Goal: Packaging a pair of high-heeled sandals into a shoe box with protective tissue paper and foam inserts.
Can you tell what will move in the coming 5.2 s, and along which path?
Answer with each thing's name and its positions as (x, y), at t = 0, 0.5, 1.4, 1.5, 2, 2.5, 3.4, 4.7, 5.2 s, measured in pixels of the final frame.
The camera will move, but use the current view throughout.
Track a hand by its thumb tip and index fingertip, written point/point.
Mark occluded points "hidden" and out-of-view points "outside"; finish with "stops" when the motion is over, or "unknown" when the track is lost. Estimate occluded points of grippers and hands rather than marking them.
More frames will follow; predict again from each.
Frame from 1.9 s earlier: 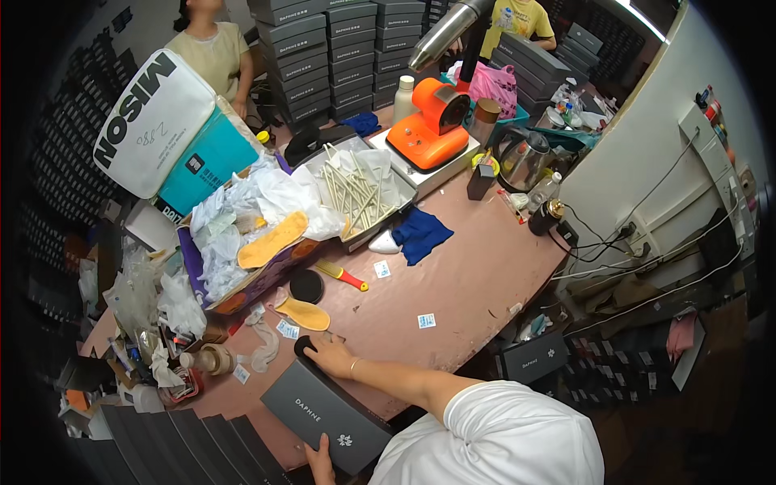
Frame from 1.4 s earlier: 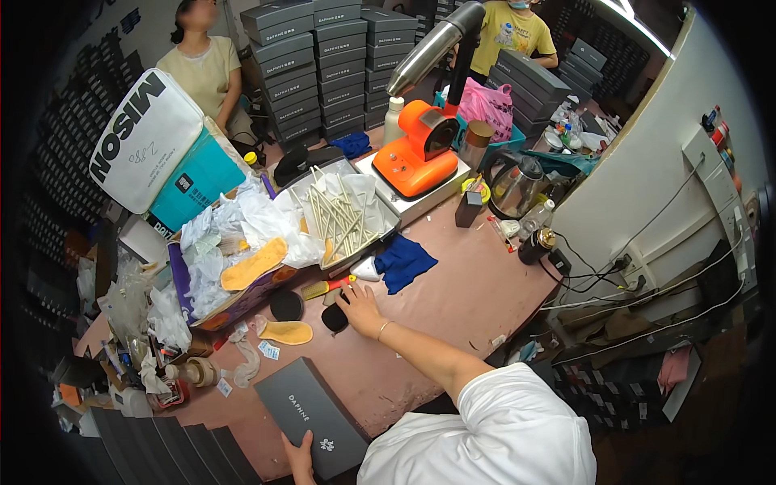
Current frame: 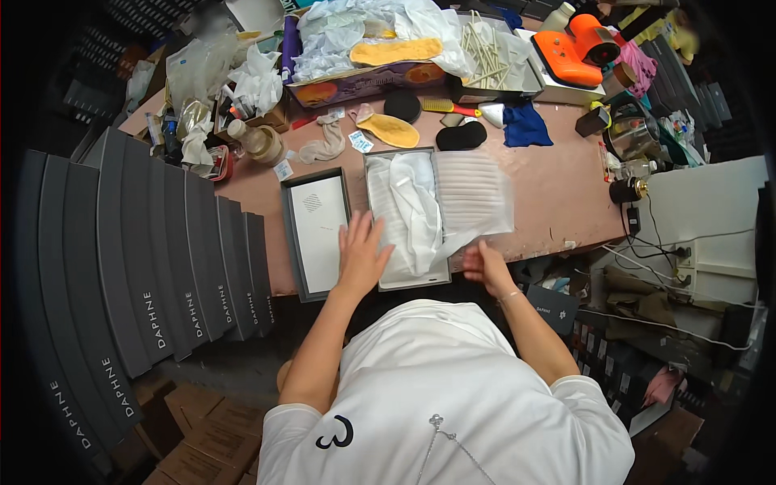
shoe box base: (406, 219) (406, 219) (406, 219) (406, 219) (406, 219) (405, 214) (382, 208) stops
white ribbed foam sheet: (449, 204) (430, 203) (379, 214) (389, 211) (364, 210) (396, 213) (430, 208) stops
white tissue shoe bag: (413, 212) (412, 208) (484, 194) (497, 203) stops
white tissue shoe bag: hidden hidden (391, 240) (391, 240) (391, 240) (412, 210) (387, 211) (320, 212) (304, 221)
silver high-heeled sandal: hidden hidden hidden hidden hidden hidden hidden (412, 173) (351, 261)
left hand: (391, 248)/(380, 220) (403, 277)/(394, 242) (313, 270)/(331, 264) (321, 276)/(340, 281) (357, 193)/(353, 181) (352, 202)/(376, 198) (338, 207)/(343, 201) (252, 247)/(252, 241) (303, 200)/(323, 186)
right hand: (479, 242)/(468, 255) (411, 210)/(404, 179) (468, 222)/(461, 198) (418, 265)/(411, 248) (420, 224)/(431, 194) (441, 227)/(440, 205) (428, 211)/(414, 189) (465, 178)/(451, 181) (404, 212)/(395, 221)

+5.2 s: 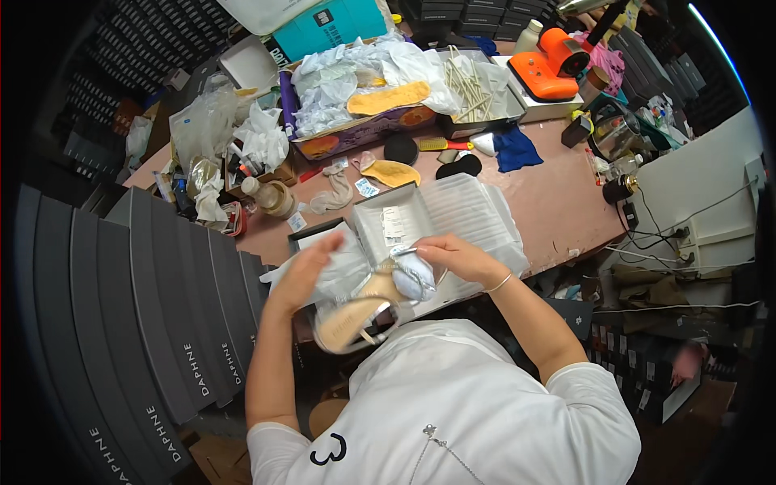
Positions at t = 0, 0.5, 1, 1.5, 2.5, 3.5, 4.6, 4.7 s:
black oval sponge: (458, 167) (458, 167) (458, 167) (458, 167) (426, 139) (439, 300) (518, 181) (518, 181)
white ribbed foam sheet: (449, 230) (449, 230) (438, 235) (412, 257) (415, 234) stops
white tissue shoe bag: (327, 269) (311, 274) stops
silver high-heeled sandal: (376, 301) (367, 325) (364, 325) (388, 319) (434, 324) (443, 354) (422, 287) (422, 288)
left hand: (326, 250)/(340, 236) (351, 284)/(366, 285) (359, 295)/(374, 295) (376, 289)/(384, 289) (426, 293)/(424, 286) (453, 321)/(445, 307) (394, 259)/(390, 254) (397, 262)/(387, 256)
right hand: (418, 249)/(410, 259) (385, 316)/(383, 290) (444, 237)/(457, 214) (428, 252)/(432, 230) (426, 151)/(412, 134) (462, 304)/(451, 302) (428, 275)/(405, 240) (428, 278)/(407, 247)

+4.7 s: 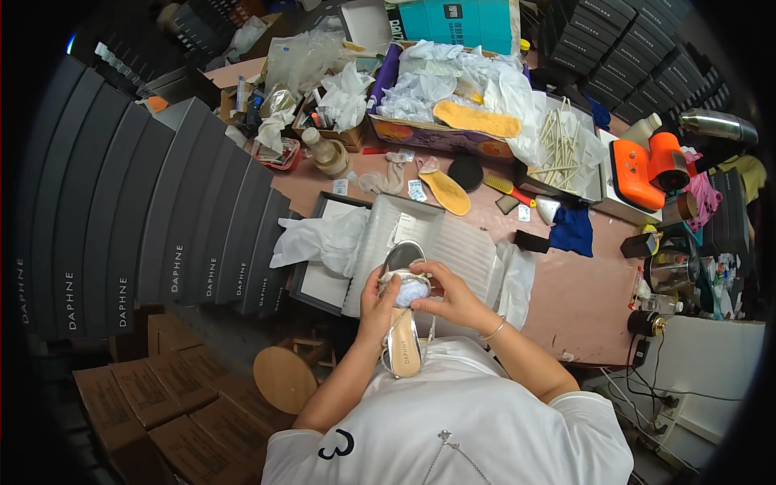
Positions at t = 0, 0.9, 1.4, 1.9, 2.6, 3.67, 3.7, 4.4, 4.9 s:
black oval sponge: (531, 242) (531, 242) (531, 242) (531, 242) (531, 242) (418, 310) (416, 312) (434, 273) (417, 291)
silver high-heeled sandal: (405, 310) (412, 310) (419, 302) (383, 286) (388, 312) (406, 314) (405, 314) (410, 309) (394, 292)
left hand: (396, 275)/(394, 264) (422, 290)/(413, 268) (424, 286)/(417, 256) (385, 261)/(410, 248) (370, 284)/(406, 284) (403, 296)/(425, 299) (403, 296)/(424, 299) (402, 288)/(418, 290) (382, 268)/(415, 278)
right hand: (414, 305)/(414, 267) (424, 297)/(428, 273) (437, 291)/(442, 258) (418, 352)/(411, 323) (468, 319)/(466, 297) (426, 336)/(410, 320) (424, 331)/(408, 315) (443, 292)/(430, 269) (432, 306)/(421, 284)

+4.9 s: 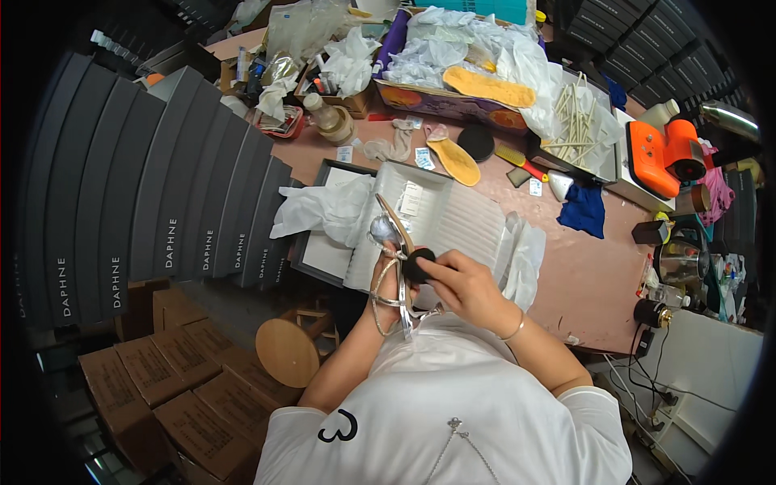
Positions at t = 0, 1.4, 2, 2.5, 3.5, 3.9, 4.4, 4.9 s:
black oval sponge: (421, 266) (423, 258) (406, 284) (415, 243) (466, 192) (545, 210) (559, 226) (559, 226)
white tissue shoe bag: (524, 261) (524, 261) (524, 261) (524, 261) (524, 261) (524, 261) (529, 271) (428, 244)
silver high-heeled sandal: (398, 264) (376, 217) (386, 225) (407, 241) (413, 263) (403, 247) (394, 243) (394, 243)
left hand: (385, 239)/(420, 250) (327, 222)/(363, 204) (376, 224)/(387, 215) (391, 248)/(405, 238) (397, 268)/(418, 261) (379, 250)/(402, 244) (363, 279)/(398, 289) (401, 210)/(427, 208)
right hand: (437, 281)/(426, 257) (412, 271)/(414, 258) (414, 304)/(403, 282) (415, 245)/(426, 241) (464, 204)/(472, 194) (537, 224)/(555, 208) (526, 279)/(537, 261) (499, 239)/(501, 218)

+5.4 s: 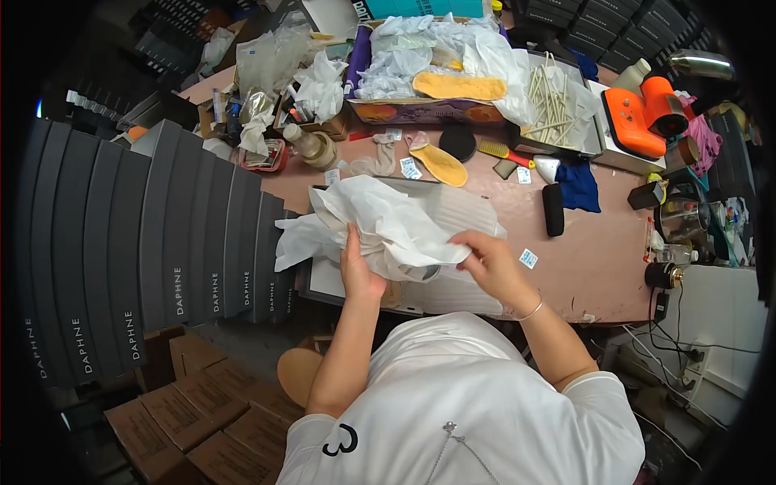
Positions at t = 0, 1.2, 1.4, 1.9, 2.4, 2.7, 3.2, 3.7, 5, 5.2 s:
black oval sponge: (553, 210) (553, 210) (553, 210) (553, 210) (547, 210) (554, 205) (447, 309) (426, 291) (499, 260) (473, 272)
white tissue shoe bag: (390, 228) (379, 171) (320, 183) stops
silver high-heeled sandal: (412, 261) (488, 233) (490, 216) (423, 323) (416, 323) (412, 330) (409, 343) (405, 347) (417, 333) (417, 333)
left hand: (349, 223)/(363, 212) (287, 160)/(294, 143) (236, 196)/(233, 177) (453, 253)/(458, 257) (437, 283)/(438, 282) (437, 300)/(434, 285) (427, 324)/(429, 287) (422, 327)/(427, 295) (428, 314)/(428, 282) (433, 313)/(433, 284)
right hand: (458, 253)/(451, 233) (520, 216)/(500, 224) (535, 210)/(505, 217) (446, 282)/(445, 284) (542, 208)/(554, 203) (549, 202)/(555, 190) (458, 326)/(447, 312) (438, 314)/(430, 303) (497, 253)/(495, 234) (480, 285)/(474, 259)

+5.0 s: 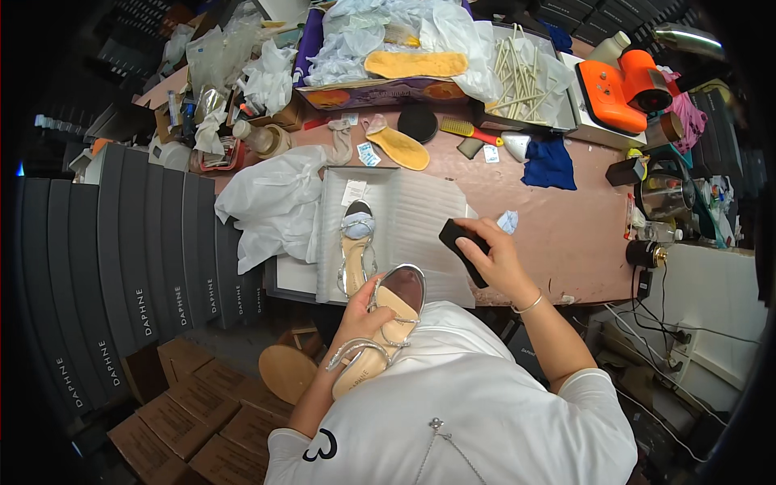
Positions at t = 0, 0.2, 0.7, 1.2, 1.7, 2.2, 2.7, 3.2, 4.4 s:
black oval sponge: (464, 250) (436, 265) (407, 283) (421, 305) (462, 166) (485, 174) stops
silver high-heeled sandal: (382, 331) (383, 332) (387, 340) (380, 337) (359, 277) (376, 280) (350, 220) (364, 236) (380, 262)
left hand: (392, 312)/(391, 277) (396, 311)/(396, 278) (405, 318)/(412, 286) (394, 317)/(397, 292) (362, 241)/(358, 216) (333, 252)/(346, 250) (360, 224)/(363, 208) (393, 270)/(379, 232) (354, 246)/(387, 248)
right hand: (461, 244)/(458, 224) (443, 280)/(434, 253) (420, 302)/(400, 286) (432, 317)/(414, 305) (453, 179)/(462, 151) (431, 233)/(421, 246) (463, 249)/(458, 230) (498, 231)/(497, 208) (384, 320)/(371, 287)

